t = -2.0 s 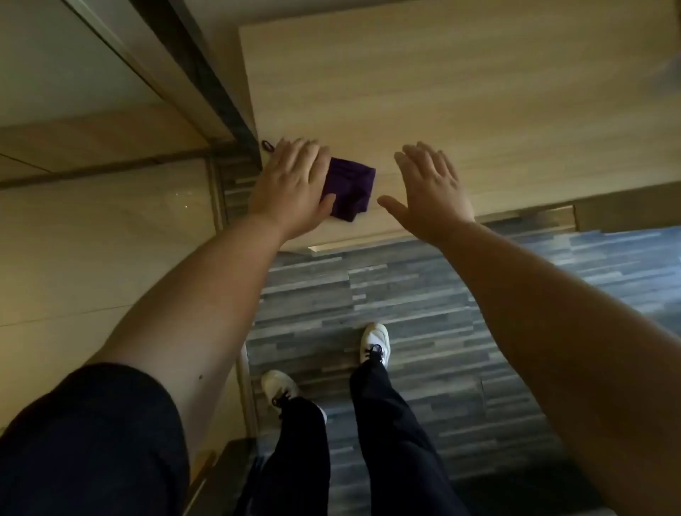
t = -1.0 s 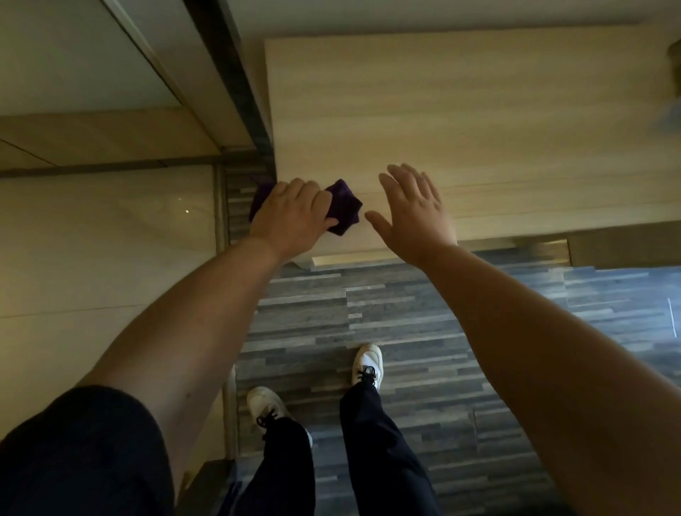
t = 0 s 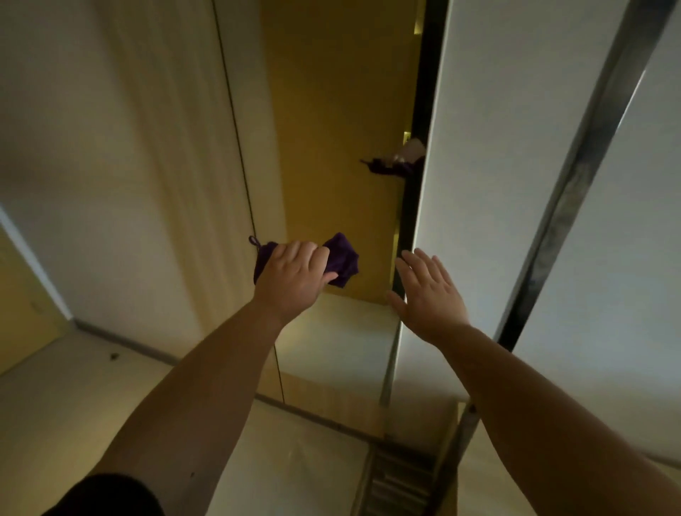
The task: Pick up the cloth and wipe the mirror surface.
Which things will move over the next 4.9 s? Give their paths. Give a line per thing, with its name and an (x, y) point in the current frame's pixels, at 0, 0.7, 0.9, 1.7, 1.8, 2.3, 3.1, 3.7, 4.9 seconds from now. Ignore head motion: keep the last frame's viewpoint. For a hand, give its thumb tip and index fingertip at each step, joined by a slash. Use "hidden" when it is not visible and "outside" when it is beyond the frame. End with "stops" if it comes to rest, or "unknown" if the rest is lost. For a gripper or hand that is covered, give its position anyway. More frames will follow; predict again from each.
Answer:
purple cloth: (308, 261) (275, 140) (276, 101) (240, 28) (236, 18) outside outside (255, 90) (295, 95)
left hand: (332, 267)/(313, 255) (300, 148)/(280, 135) (301, 109)/(280, 97) (261, 35)/(246, 21) (259, 26)/(244, 10) outside outside (271, 94)/(268, 75) (315, 104)/(314, 85)
right hand: (388, 288)/(400, 255) (354, 163)/(365, 129) (356, 125)/(364, 94) (306, 39)/(320, 11) (303, 32)/(318, 2) outside outside outside outside

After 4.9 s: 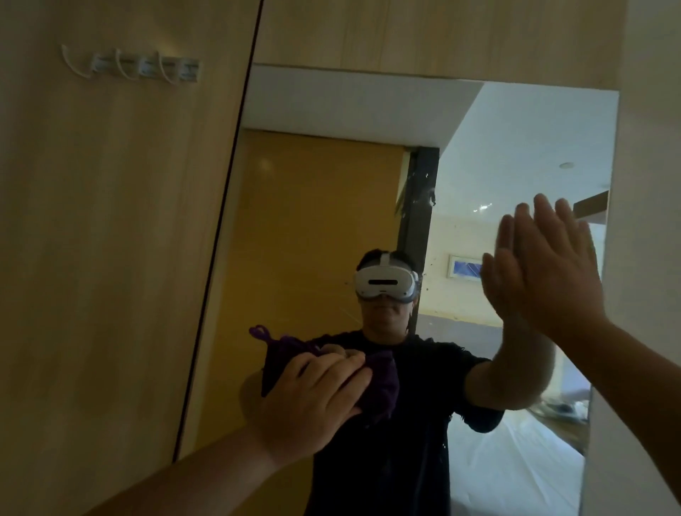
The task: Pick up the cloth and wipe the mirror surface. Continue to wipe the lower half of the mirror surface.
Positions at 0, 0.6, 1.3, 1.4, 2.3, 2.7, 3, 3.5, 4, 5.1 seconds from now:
purple cloth: (330, 381) (411, 122) (385, 401) (394, 360) (426, 383) (449, 332) (537, 123) (505, 365) (506, 414) (176, 409)
left hand: (362, 397)/(363, 366) (448, 131)/(444, 94) (420, 424)/(424, 394) (423, 371)/(425, 343) (456, 410)/(463, 366) (476, 339)/(481, 313) (575, 131)/(569, 101) (554, 406)/(555, 357) (536, 436)/(542, 408) (204, 420)/(212, 382)
right hand: (505, 248)/(518, 219) (506, 258)/(524, 219) (554, 257)/(561, 230) (551, 261)/(559, 232) (567, 258)/(569, 222) (614, 260)/(627, 227) (610, 261)/(627, 225) (635, 258)/(636, 228) (645, 289)/(639, 256) (332, 444)/(349, 394)

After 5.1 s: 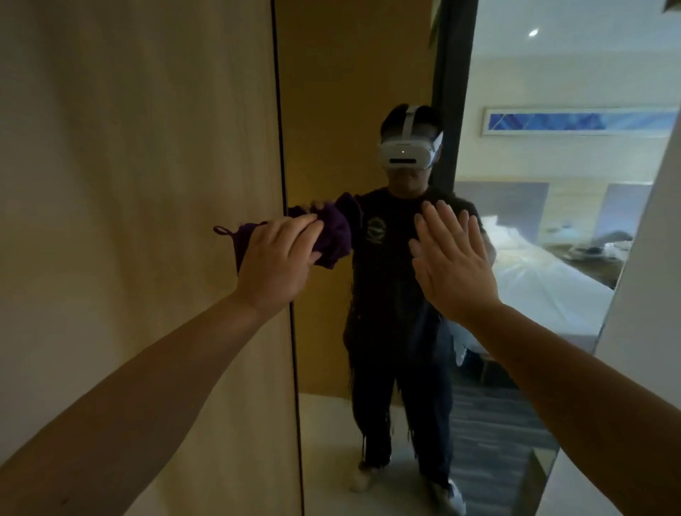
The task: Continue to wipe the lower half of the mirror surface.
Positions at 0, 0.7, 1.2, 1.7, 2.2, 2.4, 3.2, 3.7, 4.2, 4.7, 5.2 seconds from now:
purple cloth: (293, 240) (332, 203) (330, 371) (381, 175) (375, 364) (371, 380) (454, 297) (449, 314) (512, 236) (485, 350) (577, 199)
left hand: (316, 246)/(313, 219) (353, 215)/(356, 184) (348, 381)/(357, 364) (400, 182)/(409, 159) (390, 366)/(407, 355) (388, 386)/(404, 377) (473, 304)/(490, 290) (469, 316)/(481, 300) (543, 241)/(549, 221) (499, 360)/(522, 346) (609, 201)/(620, 182)
right hand: (418, 252)/(425, 217) (433, 258)/(444, 222) (433, 257)/(445, 223) (477, 255)/(490, 219) (485, 252)/(495, 220) (484, 252)/(495, 219) (540, 267)/(553, 233) (563, 269)/(570, 236) (598, 257)/(615, 223) (630, 258)/(646, 220) (636, 262)/(663, 224)

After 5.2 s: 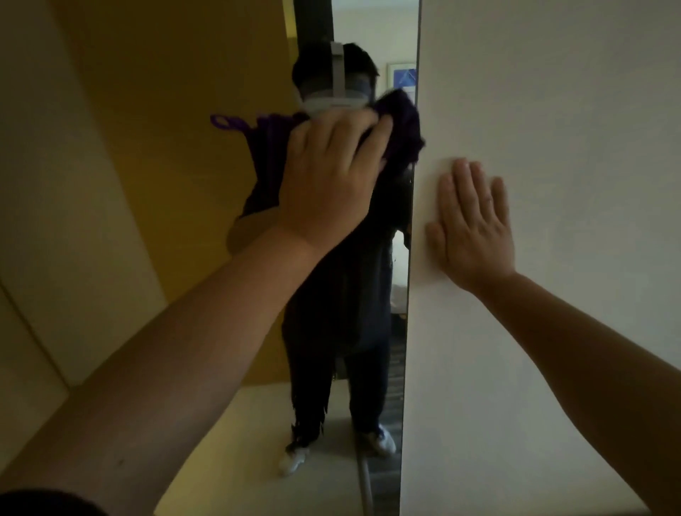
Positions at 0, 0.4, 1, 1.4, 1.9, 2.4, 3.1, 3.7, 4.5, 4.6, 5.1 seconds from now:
purple cloth: (336, 147) (354, 394) (356, 85) (367, 367) (261, 377) (75, 451) (115, 452) (132, 481) (194, 498) (195, 503) (174, 403)
left hand: (369, 145)/(377, 119) (372, 404)/(391, 387) (393, 91)/(398, 56) (386, 369)/(400, 354) (288, 378)/(299, 357) (113, 443)/(118, 421) (142, 447)/(141, 427) (155, 476)/(153, 454) (217, 496)/(218, 487) (218, 500)/(219, 492) (195, 406)/(194, 385)
right hand: (433, 216)/(451, 168) (434, 216)/(452, 170) (432, 217)/(452, 169) (435, 218)/(450, 170) (424, 236)/(446, 188) (228, 408)/(239, 353) (242, 423)/(247, 379) (246, 432)/(260, 399) (259, 443)/(267, 408) (279, 438)/(290, 402) (289, 436)/(297, 400)

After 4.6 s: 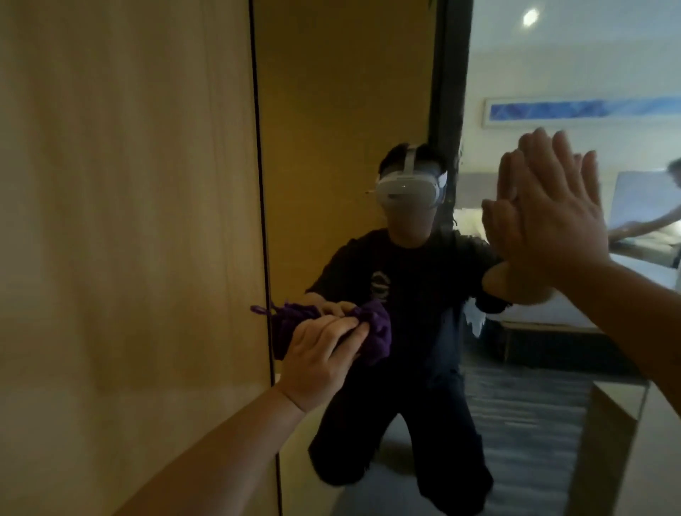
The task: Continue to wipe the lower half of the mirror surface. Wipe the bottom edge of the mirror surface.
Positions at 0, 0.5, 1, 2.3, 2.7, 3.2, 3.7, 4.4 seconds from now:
purple cloth: (331, 333) (381, 97) (382, 324) (460, 314) (499, 204) (545, 155) (507, 350) (667, 111)
left hand: (358, 340)/(366, 323) (410, 98)/(415, 68) (406, 338)/(422, 314) (490, 328)/(502, 304) (526, 203)/(526, 175) (582, 163)/(591, 135) (534, 369)/(557, 348) outside
right hand: (496, 199)/(519, 147) (508, 204)/(524, 155) (524, 200)/(533, 156) (627, 203)/(622, 166) (635, 205)/(648, 156) (643, 201)/(651, 157) outside outside

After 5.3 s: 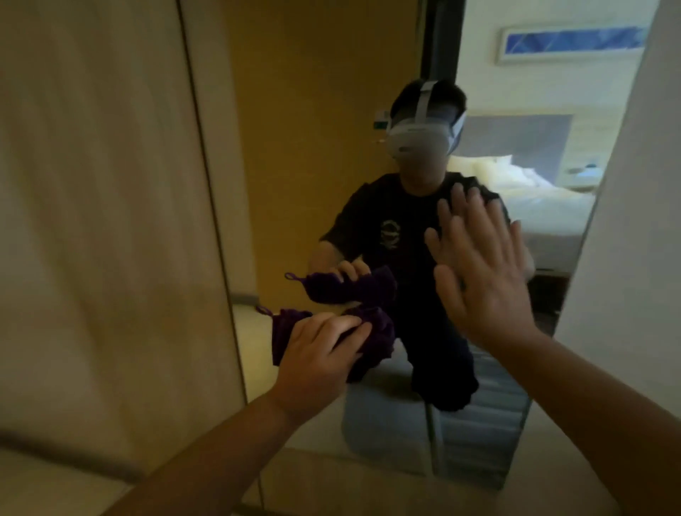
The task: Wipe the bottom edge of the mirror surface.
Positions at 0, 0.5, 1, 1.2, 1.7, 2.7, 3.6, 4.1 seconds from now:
purple cloth: (333, 335) (228, 278) (257, 201) (264, 253) (263, 396) (320, 398) (373, 331) (383, 339)
left hand: (359, 338)/(362, 320) (252, 280)/(254, 258) (276, 203)/(282, 185) (284, 257)/(286, 241) (281, 400)/(290, 389) (338, 407)/(351, 397) (391, 337)/(407, 323) (405, 345)/(418, 332)
right hand: (442, 259)/(454, 209) (355, 282)/(366, 235) (345, 289)/(357, 249) (347, 287)/(355, 249) (350, 286)/(356, 249) (431, 285)/(436, 250) (494, 268)/(512, 231) (507, 270)/(521, 233)

